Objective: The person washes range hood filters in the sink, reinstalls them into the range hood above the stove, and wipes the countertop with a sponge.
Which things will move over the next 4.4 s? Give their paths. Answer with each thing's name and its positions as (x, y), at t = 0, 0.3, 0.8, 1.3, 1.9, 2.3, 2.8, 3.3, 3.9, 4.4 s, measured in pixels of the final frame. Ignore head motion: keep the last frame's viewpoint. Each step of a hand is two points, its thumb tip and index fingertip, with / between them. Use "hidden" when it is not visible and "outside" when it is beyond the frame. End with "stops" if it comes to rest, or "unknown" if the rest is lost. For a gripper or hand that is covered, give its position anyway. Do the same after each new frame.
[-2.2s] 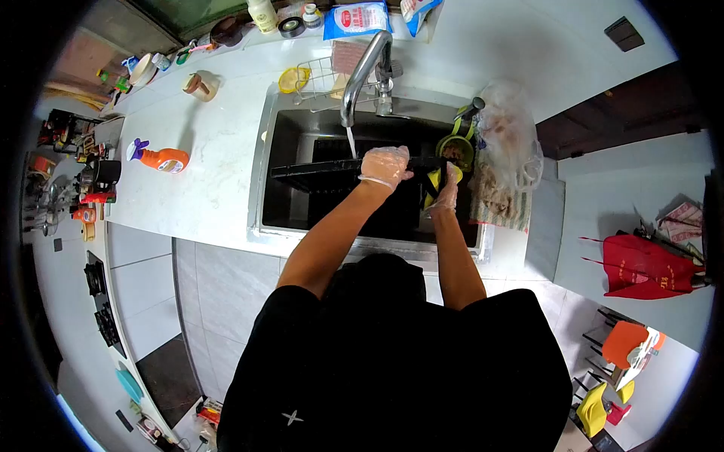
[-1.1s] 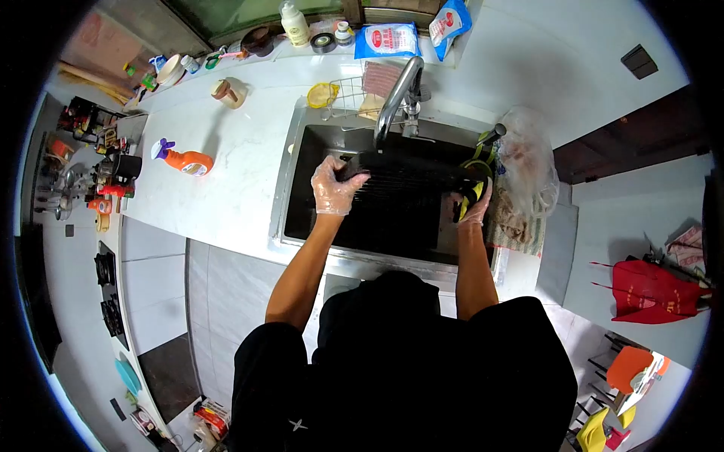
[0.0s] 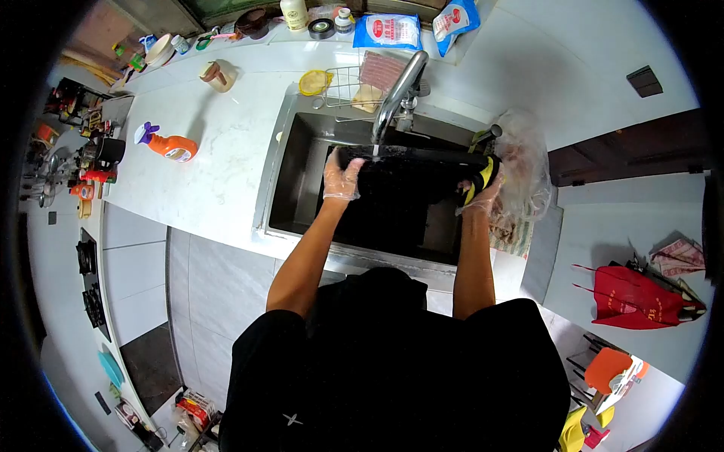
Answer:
black slatted range hood filter: (409, 173) (387, 174) (362, 175) (338, 177) (328, 180) (362, 180) (415, 178) (419, 176) (364, 164) (331, 166)
yellow cloth with black trim: (480, 181) (459, 174) (435, 175) (409, 172) (399, 173) (434, 182) (480, 187) (484, 187) (424, 179) (425, 188)
left hand: (363, 159)/(352, 147) (338, 157)/(325, 149) (292, 149)/(295, 156) (260, 155)/(268, 166) (249, 165)/(257, 178) (284, 157)/(292, 164) (343, 144)/(350, 153) (354, 139)/(360, 145) (367, 168)/(347, 146) (400, 184)/(379, 168)
right hand: (502, 167)/(484, 158) (483, 157)/(463, 156) (456, 156)/(438, 157) (429, 150)/(410, 152) (419, 152)/(400, 152) (458, 164)/(440, 163) (506, 177)/(488, 170) (509, 180)/(494, 173) (449, 165)/(434, 161) (450, 172)/(432, 168)

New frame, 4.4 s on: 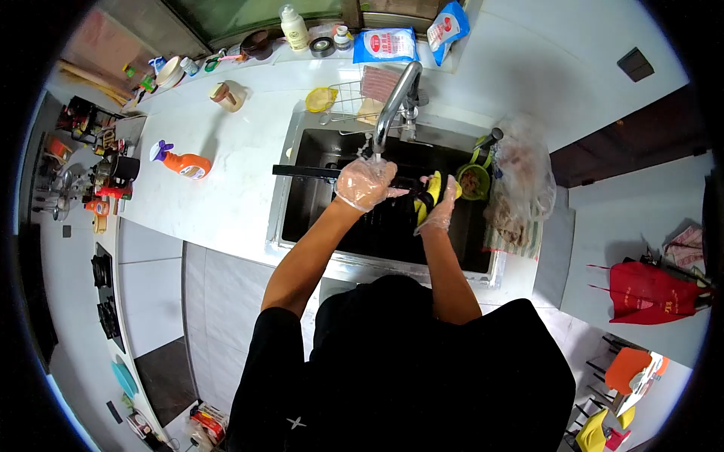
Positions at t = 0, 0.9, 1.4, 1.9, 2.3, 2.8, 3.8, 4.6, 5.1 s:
black slatted range hood filter: (337, 177) (410, 195) (394, 182) (394, 195) (404, 194) (412, 202) (407, 199) (431, 193) (396, 195)
yellow cloth with black trim: (430, 194) (472, 208) (466, 207) (470, 202) (480, 205) (486, 220) (491, 200) (373, 197) (316, 201)
left hand: (404, 191)/(382, 176) (367, 191)/(342, 190) (340, 173)/(320, 157) (340, 191)/(321, 178) (352, 191)/(335, 172) (348, 202)/(343, 192) (348, 203)/(345, 192) stops
right hand: (453, 177)/(435, 175) (494, 198)/(482, 190) (490, 194)/(479, 188) (491, 189)/(479, 184) (502, 196)/(491, 187) (505, 203)/(497, 203) (474, 195)/(490, 196) (368, 202)/(376, 188) (317, 209)/(321, 193)

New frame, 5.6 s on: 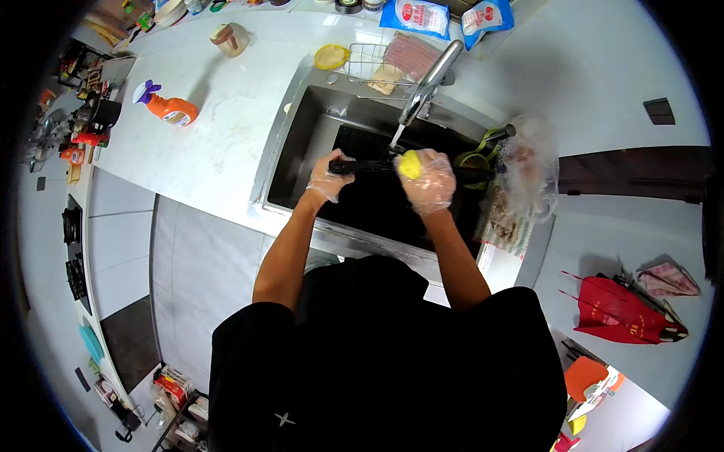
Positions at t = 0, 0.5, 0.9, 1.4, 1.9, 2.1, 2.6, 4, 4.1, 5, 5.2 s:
black slatted range hood filter: (388, 167) (410, 172) (401, 169) (390, 161) (385, 151) (384, 158) (381, 179) (380, 158) (380, 156) (383, 142) (397, 150)
yellow cloth with black trim: (408, 165) (485, 173) (479, 181) (472, 169) (467, 155) (469, 167) (468, 189) (461, 167) stops
left hand: (353, 179)/(348, 167) (353, 178)/(350, 161) (381, 175)/(380, 153) (340, 162)/(332, 142) (339, 148)/(331, 128) (337, 160)/(329, 142) (337, 186)/(330, 170) (322, 165)/(322, 148) (322, 159)/(324, 143) (372, 142)/(371, 127) (402, 151)/(400, 137)
right hand: (399, 162)/(415, 158) (483, 159)/(486, 161) (479, 163)/(480, 168) (467, 150)/(473, 154) (466, 135)/(472, 142) (468, 149)/(472, 152) (469, 172)/(473, 173) (472, 148)/(457, 145) (470, 147)/(456, 145) (478, 148)/(460, 145) (478, 149)/(459, 146)

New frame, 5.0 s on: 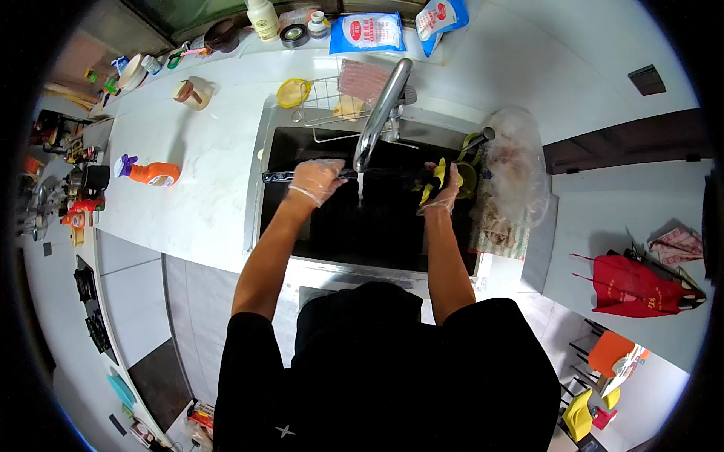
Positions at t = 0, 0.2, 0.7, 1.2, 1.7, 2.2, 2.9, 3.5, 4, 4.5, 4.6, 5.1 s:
black slatted range hood filter: (354, 179) (370, 183) (371, 198) (343, 199) (326, 208) (362, 202) (398, 199) (415, 188) (367, 187) (310, 194) (305, 197) (361, 202)
yellow cloth with black trim: (436, 182) (435, 183) (439, 205) (412, 183) (394, 185) (439, 187) (482, 204) (491, 193) (447, 187) (388, 182) (382, 187) (440, 200)
left hand: (343, 181)/(339, 165) (375, 183)/(371, 168) (365, 206)/(369, 186) (346, 209)/(338, 193) (323, 221)/(311, 205) (312, 231)/(300, 215) (338, 209)/(325, 192) (360, 192)/(349, 174) (318, 197)/(308, 179) (267, 199)/(248, 189) (263, 203)/(244, 194) (310, 209)/(296, 196)
right hand: (455, 163)/(435, 163) (455, 165)/(435, 165) (454, 190)/(440, 186) (430, 168)/(418, 166) (411, 169)/(396, 173) (465, 174)/(451, 165) (509, 198)/(497, 186) (516, 185)/(508, 173) (472, 168)/(461, 160) (406, 163)/(394, 156) (400, 167)/(389, 160) (470, 187)/(456, 180)

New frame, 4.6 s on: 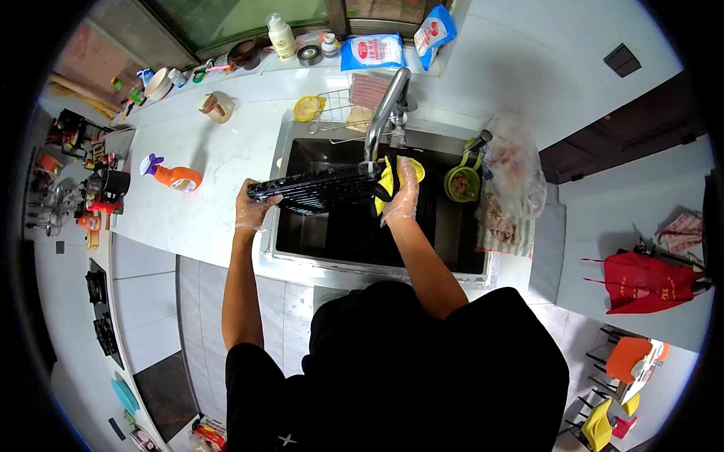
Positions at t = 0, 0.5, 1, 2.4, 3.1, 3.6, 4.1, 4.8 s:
black slatted range hood filter: (321, 190) (371, 193) (398, 216) (382, 222) (371, 218) (369, 231) (361, 228) (364, 219)
yellow cloth with black trim: (389, 180) (442, 190) (470, 225) (443, 230) (392, 207) (370, 200) (366, 199) (291, 207)
left hand: (282, 197)/(266, 189) (325, 202)/(313, 190) (338, 234)/(343, 212) (339, 220)/(340, 222) (335, 219)/(337, 222) (335, 221)/(337, 224) (335, 223)/(338, 225) (335, 229)/(340, 224)
right hand: (404, 161)/(395, 156) (468, 175)/(456, 172) (495, 213)/(476, 207) (455, 215)/(449, 211) (385, 188)/(395, 193) (371, 183)/(364, 181) (360, 172)/(361, 184) (279, 189)/(286, 189)

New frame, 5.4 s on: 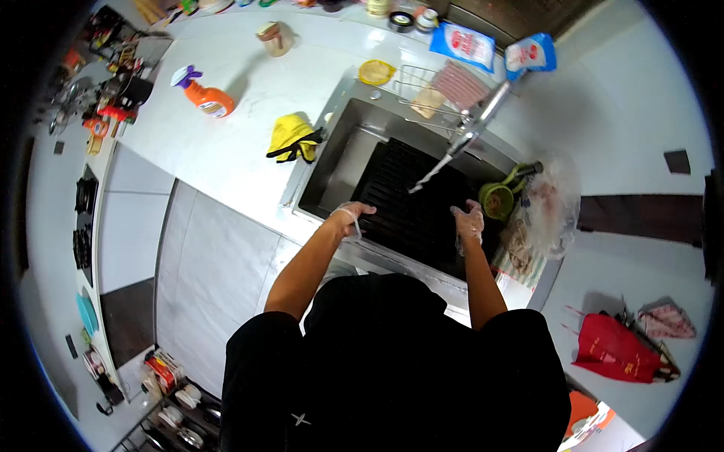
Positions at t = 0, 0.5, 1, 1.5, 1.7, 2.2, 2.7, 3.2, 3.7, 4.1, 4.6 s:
black slatted range hood filter: (413, 211) (412, 206) (403, 211) (381, 230) (377, 232) (374, 236) (387, 244) (386, 245) (384, 246) (386, 250) (400, 252)
left hand: (374, 209)/(373, 208) (373, 198)/(351, 210) (347, 214)/(332, 228) (319, 238)/(315, 247) (315, 239)/(311, 248) (312, 235)/(305, 250) (324, 228)/(315, 246) (326, 230)/(314, 223) (324, 229)/(312, 223) (378, 234)/(381, 219) (434, 233)/(421, 222)
right hand: (453, 206)/(467, 202) (449, 213)/(451, 232) (446, 223)/(449, 237) (426, 243)/(434, 255) (423, 242)/(427, 255) (418, 245)/(423, 258) (425, 250)/(441, 252) (425, 259)/(444, 259) (425, 255)/(437, 253) (426, 255)/(434, 254) (428, 256)/(430, 260)

